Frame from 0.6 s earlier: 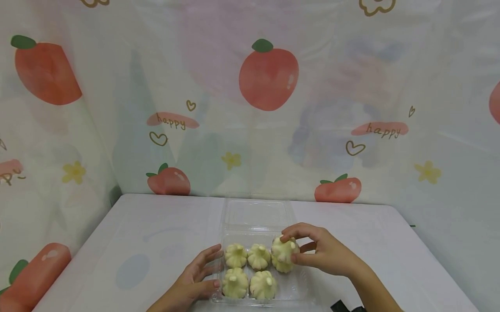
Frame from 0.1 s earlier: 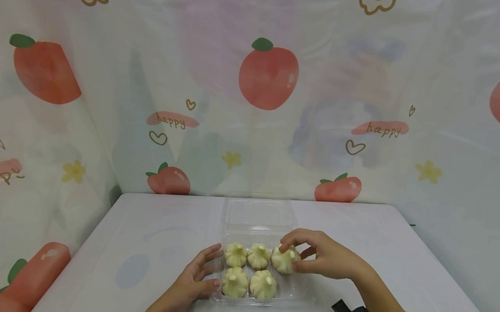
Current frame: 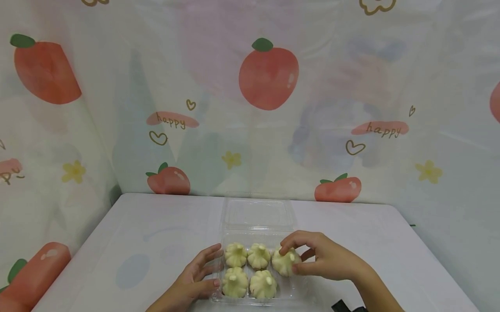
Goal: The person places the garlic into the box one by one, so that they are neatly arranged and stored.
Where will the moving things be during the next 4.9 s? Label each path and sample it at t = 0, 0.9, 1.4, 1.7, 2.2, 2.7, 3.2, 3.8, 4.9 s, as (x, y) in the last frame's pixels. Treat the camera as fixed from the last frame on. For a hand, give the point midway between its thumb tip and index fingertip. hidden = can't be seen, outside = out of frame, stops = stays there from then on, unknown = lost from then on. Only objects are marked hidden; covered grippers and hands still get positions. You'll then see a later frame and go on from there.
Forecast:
white garlic bulb: (286, 261) (287, 280) stops
right hand: (297, 259) (296, 278) (296, 280) (296, 272) (307, 226) (310, 206) (302, 213) (305, 209) (321, 257)

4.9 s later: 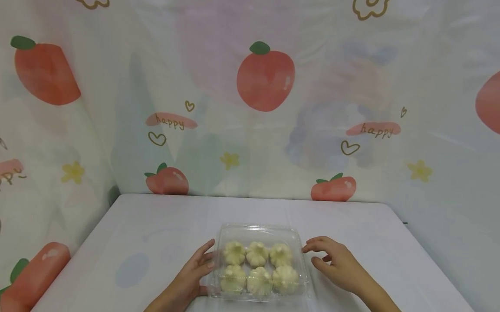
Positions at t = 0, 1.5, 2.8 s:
left hand: (222, 246) (226, 256) (227, 292)
right hand: (317, 254) (312, 298) (313, 298)

